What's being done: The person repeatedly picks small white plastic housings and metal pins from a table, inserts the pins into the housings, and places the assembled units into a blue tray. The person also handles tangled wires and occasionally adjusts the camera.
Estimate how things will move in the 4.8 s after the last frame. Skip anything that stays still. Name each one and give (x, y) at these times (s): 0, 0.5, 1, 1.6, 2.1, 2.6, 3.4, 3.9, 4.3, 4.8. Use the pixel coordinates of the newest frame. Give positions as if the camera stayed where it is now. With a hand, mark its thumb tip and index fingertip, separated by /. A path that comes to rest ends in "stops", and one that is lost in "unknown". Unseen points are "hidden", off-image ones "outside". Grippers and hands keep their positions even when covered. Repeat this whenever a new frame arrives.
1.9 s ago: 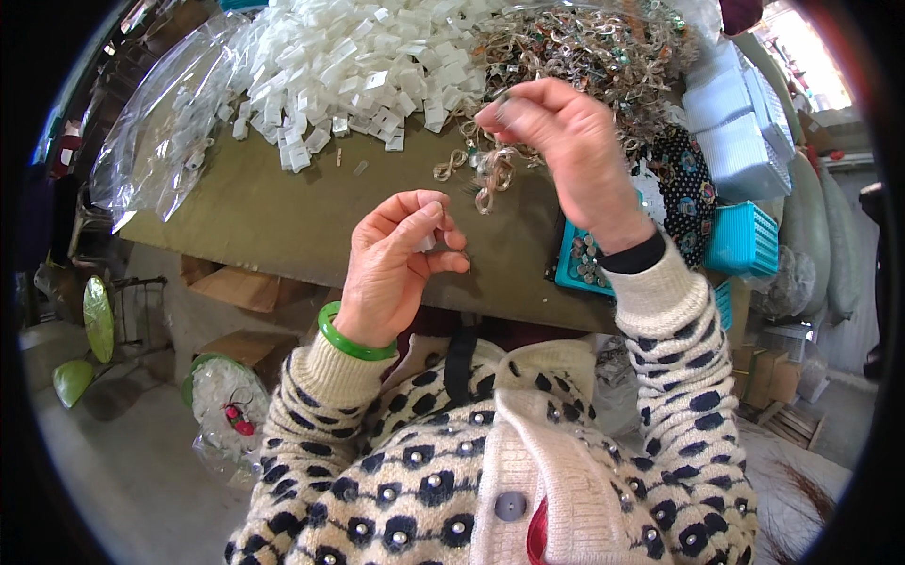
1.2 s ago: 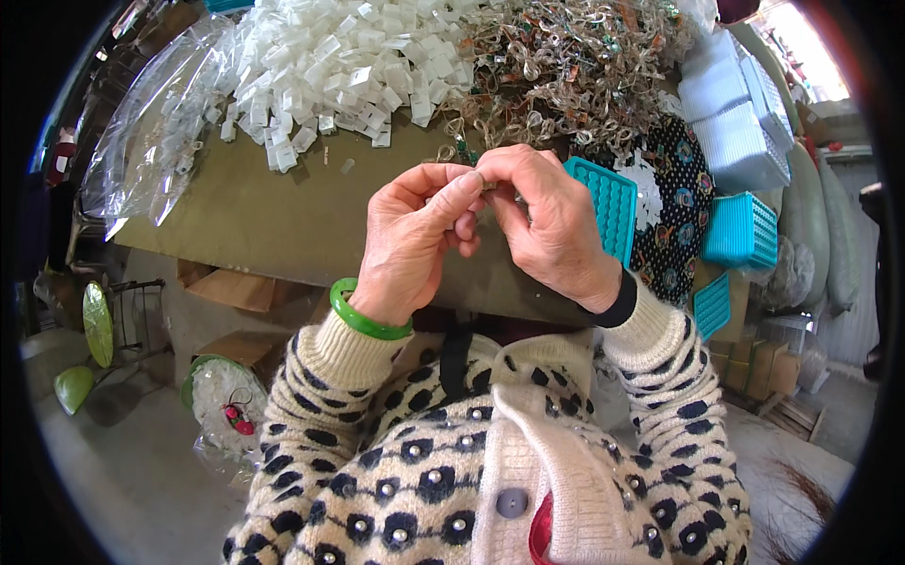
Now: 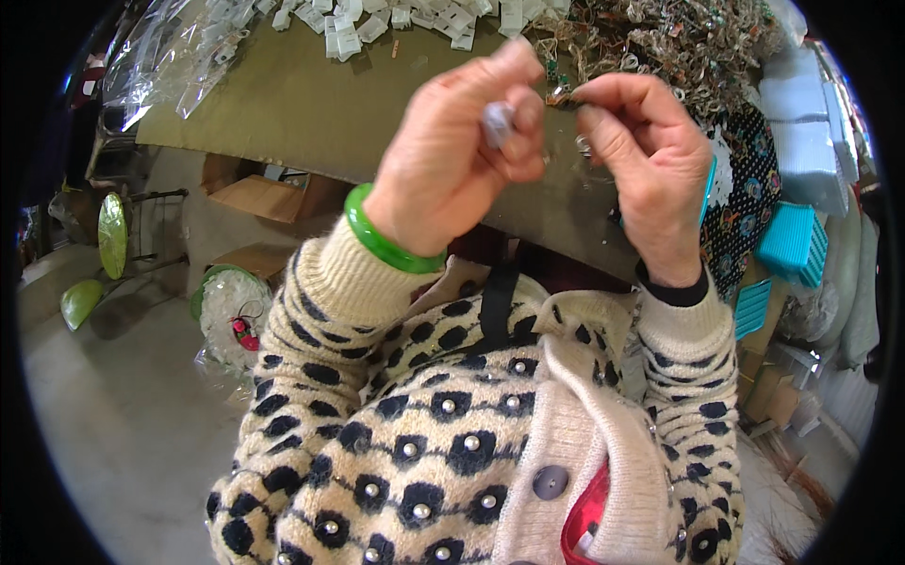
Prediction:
small folded white plastic housing: (496, 124) (459, 15) outside (520, 5) (530, 14) hidden hidden hidden hidden hidden
left hand: (504, 47)/(525, 75) outside outside outside outside (613, 25)/(601, 39) outside outside unknown
right hand: (585, 112)/(586, 96) (475, 222)/(473, 187) (474, 217)/(482, 196) (506, 182)/(498, 166) (471, 189)/(483, 177) (580, 113)/(592, 117) (329, 337)/(286, 216) (309, 160)/(297, 123) (246, 304)/(255, 343) (423, 471)/(406, 485)

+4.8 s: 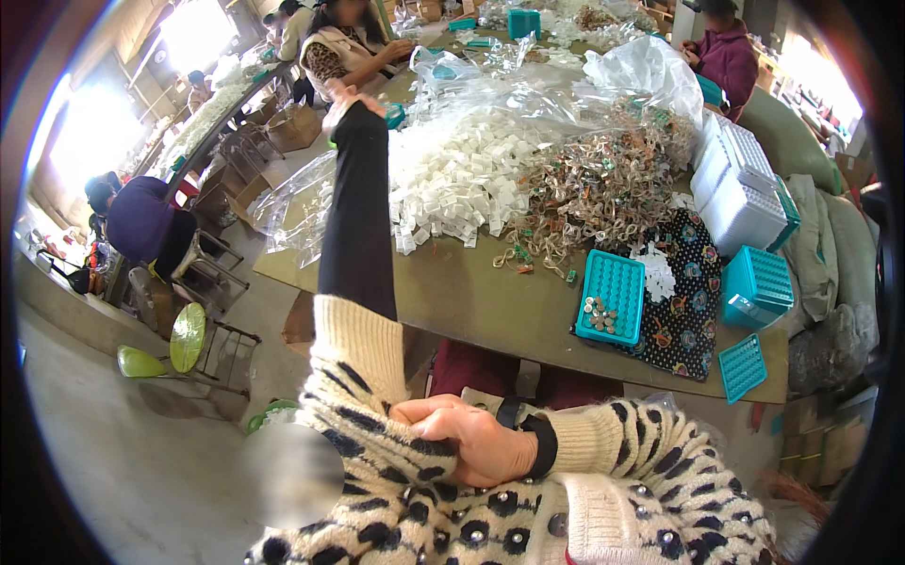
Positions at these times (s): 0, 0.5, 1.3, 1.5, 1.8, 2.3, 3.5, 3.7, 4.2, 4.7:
coiled beige wire bundle: hidden hidden hidden (602, 272) (637, 306) (636, 307) hidden hidden hidden (434, 257)
left hand: (329, 71)/(357, 84) (541, 210)/(533, 207) (552, 230)/(544, 230) (652, 361)/(649, 317) (702, 376)/(711, 329) (704, 347)/(702, 333) (719, 404)/(717, 401) (705, 455)/(710, 455) (599, 383)/(609, 375) (493, 265)/(490, 254)
right hand: (418, 427)/(407, 449) (547, 161)/(538, 165) (544, 185)/(531, 225) (609, 125)/(600, 151) (653, 107)/(657, 128) (661, 118)/(666, 139) (694, 112)/(696, 128) (720, 110)/(709, 119) (702, 163)/(681, 181) (537, 397)/(538, 399)

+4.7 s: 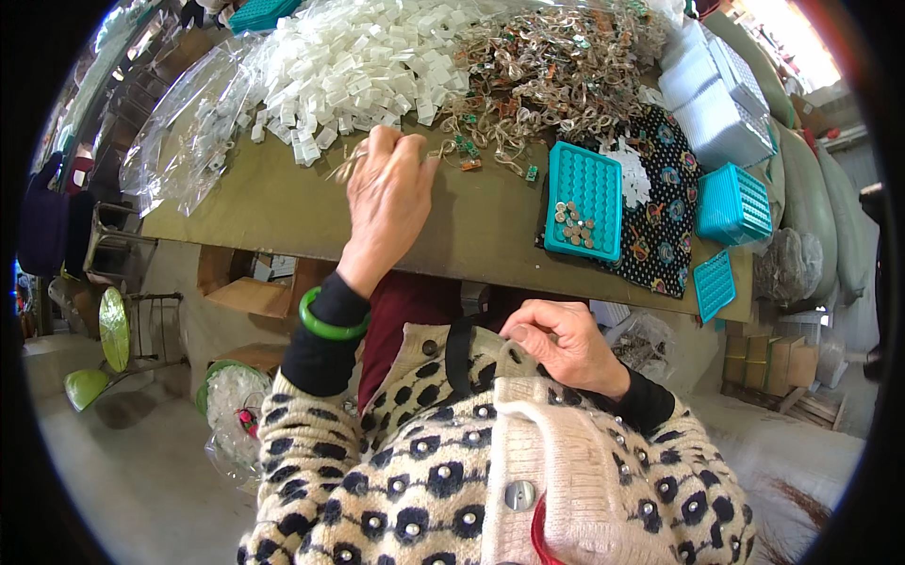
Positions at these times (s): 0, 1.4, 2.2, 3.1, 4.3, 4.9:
small folded white plastic housing: hidden (448, 256) hidden (452, 280) hidden hidden
open hinged white plastic housing: hidden hidden hidden hidden (334, 168) (464, 208)
coiled wire with small circuit board: hidden (503, 214) (492, 227) (489, 253) (478, 245) (491, 215)
coiled beige wire bundle: (348, 164) (398, 234) hidden hidden (270, 196) (375, 192)
left hand: (428, 164)/(423, 150) (496, 255)/(487, 230) (466, 214)/(472, 218) (456, 235)/(463, 249) (340, 172)/(326, 155) (447, 204)/(468, 183)
right hand: (509, 334)/(509, 334) (508, 215)/(504, 212) (506, 237)/(508, 226) (513, 263)/(522, 261) (489, 246)/(486, 243) (501, 227)/(501, 213)

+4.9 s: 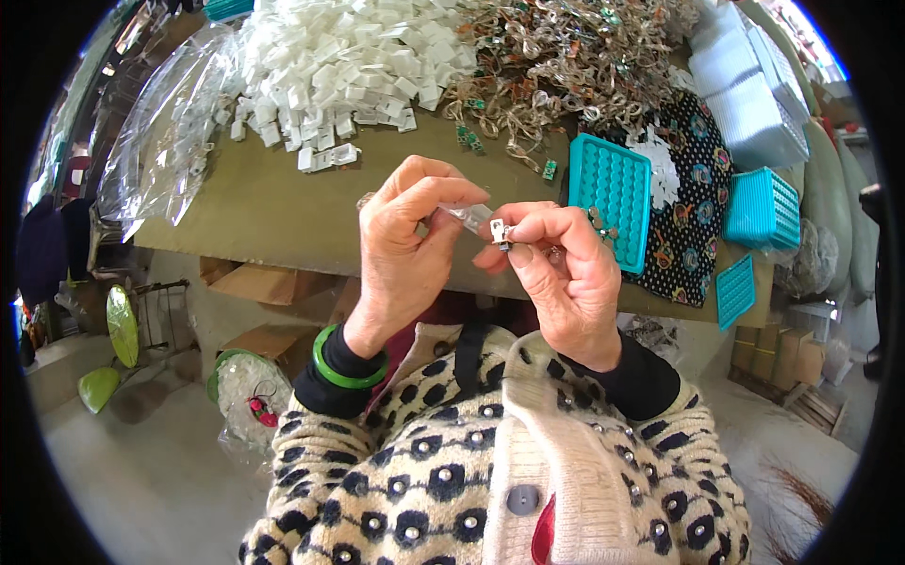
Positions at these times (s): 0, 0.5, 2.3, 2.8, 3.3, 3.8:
small folded white plastic housing: hidden (468, 218) (491, 259) (479, 254) (467, 249) (468, 244)
open hinged white plastic housing: (471, 218) (481, 197) (506, 211) (500, 207) (504, 221) (503, 219)
coiled wire with small circuit board: (502, 236) (538, 214) (534, 229) (528, 231) (534, 237) (528, 246)
left hand: (451, 211)/(475, 190) (504, 216)/(504, 171) (508, 222)/(514, 204) (506, 223)/(503, 203) (514, 236)/(493, 199) (508, 235)/(499, 195)
right hand: (513, 250)/(514, 234) (548, 226)/(547, 213) (548, 235)/(555, 229) (534, 244)/(544, 240) (536, 243)/(548, 241) (536, 256)/(534, 261)

